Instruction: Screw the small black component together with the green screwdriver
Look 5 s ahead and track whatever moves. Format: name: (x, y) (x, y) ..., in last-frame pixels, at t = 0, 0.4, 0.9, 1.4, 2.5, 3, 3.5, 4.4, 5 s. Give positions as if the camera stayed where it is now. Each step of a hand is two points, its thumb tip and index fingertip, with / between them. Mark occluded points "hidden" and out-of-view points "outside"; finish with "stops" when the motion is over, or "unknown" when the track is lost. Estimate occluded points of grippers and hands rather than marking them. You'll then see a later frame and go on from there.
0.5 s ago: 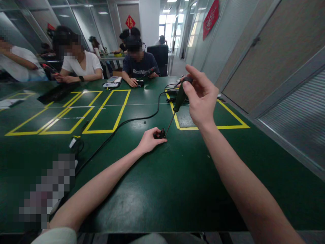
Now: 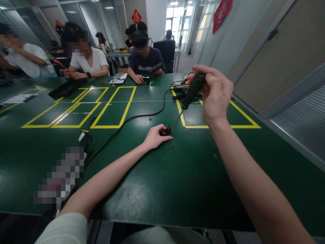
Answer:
green-handled screwdriver: (187, 102) (186, 102) (187, 103) (185, 101) (186, 102) (186, 101) (185, 102) (184, 103) (196, 103)
right hand: (207, 73)/(192, 69) (200, 76)/(192, 70) (202, 75)/(190, 74) (193, 79)/(193, 70) (194, 81)/(194, 72) (195, 83)/(193, 72) (193, 82)/(192, 72) (190, 84)/(193, 70) (205, 83)/(206, 67)

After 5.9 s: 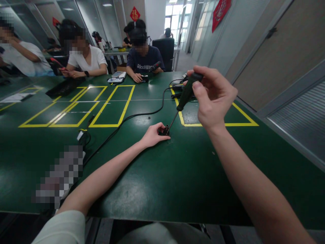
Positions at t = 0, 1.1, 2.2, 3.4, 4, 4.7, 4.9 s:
right hand: (193, 85)/(193, 70) (183, 84)/(182, 72) (182, 86)/(183, 67) (187, 82)/(180, 74) (188, 82)/(184, 68) (184, 85)/(184, 70) (185, 84)/(183, 73)

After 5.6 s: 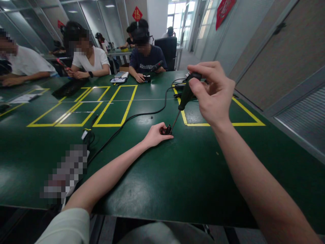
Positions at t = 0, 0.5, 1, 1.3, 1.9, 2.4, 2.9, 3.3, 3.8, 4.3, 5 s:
green-handled screwdriver: (183, 102) (184, 103) (181, 103) (181, 103) (180, 103) (179, 102) (179, 103) (181, 102) (198, 107) (181, 144) (177, 146)
left hand: (174, 138)/(165, 133) (174, 137)/(165, 133) (174, 138)/(165, 133) (174, 138)/(165, 133) (174, 138)/(165, 133) (174, 138)/(165, 133) (174, 138)/(165, 133) (175, 136)/(165, 133) (173, 136)/(165, 133) (172, 138)/(165, 133) (168, 131)/(168, 129)
right hand: (189, 81)/(186, 71) (192, 79)/(188, 66) (196, 78)/(187, 68) (195, 78)/(186, 67) (183, 83)/(186, 64) (184, 85)/(184, 65) (182, 86)/(185, 67) (183, 87)/(185, 69) (191, 85)/(190, 72) (174, 118)/(175, 117) (174, 125)/(173, 117)

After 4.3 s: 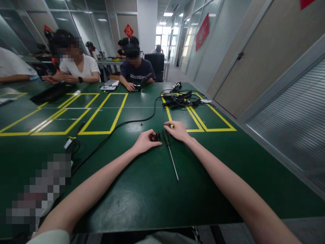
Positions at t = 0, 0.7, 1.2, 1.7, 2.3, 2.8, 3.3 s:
small black component: (155, 138) (156, 136) (154, 133) (152, 126) (144, 137) (145, 137) (151, 135)
left hand: (162, 144)/(154, 140) (158, 138)/(158, 136) (159, 135)/(160, 133) (155, 127)/(155, 125) (144, 142)/(147, 134) (146, 140)/(147, 128) (156, 145)/(158, 136)
right hand: (163, 126)/(164, 124) (163, 132)/(162, 125) (162, 137)/(157, 128) (159, 138)/(159, 135) (159, 134)/(158, 132) stops

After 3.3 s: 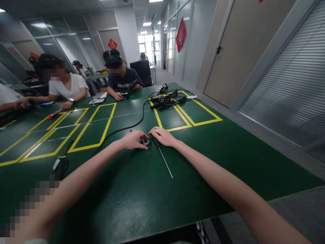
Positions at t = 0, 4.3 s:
small black component: (142, 140) (93, 131)
left hand: (148, 149)/(149, 140) (99, 132)/(96, 129)

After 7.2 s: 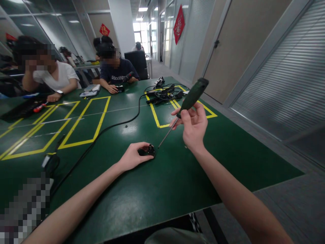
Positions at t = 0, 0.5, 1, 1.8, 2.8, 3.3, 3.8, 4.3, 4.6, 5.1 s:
green-handled screwdriver: (185, 108) (177, 115) (178, 117) (172, 117) (166, 113) (170, 116) (171, 116) (168, 115) (171, 118) (172, 114)
left hand: (153, 157)/(153, 149) (154, 156)/(153, 148) (155, 156)/(153, 148) (153, 152)/(154, 147) (154, 150)/(155, 145) (154, 150)/(154, 147) (156, 150)/(155, 147) stops
right hand: (182, 111)/(184, 106) (173, 120)/(175, 113) (172, 122)/(175, 116) (163, 125)/(165, 117) (161, 119)/(180, 86) (165, 120)/(176, 92) (168, 118)/(179, 86) (165, 118)/(174, 88) (163, 117)/(173, 90) (170, 115)/(179, 86)

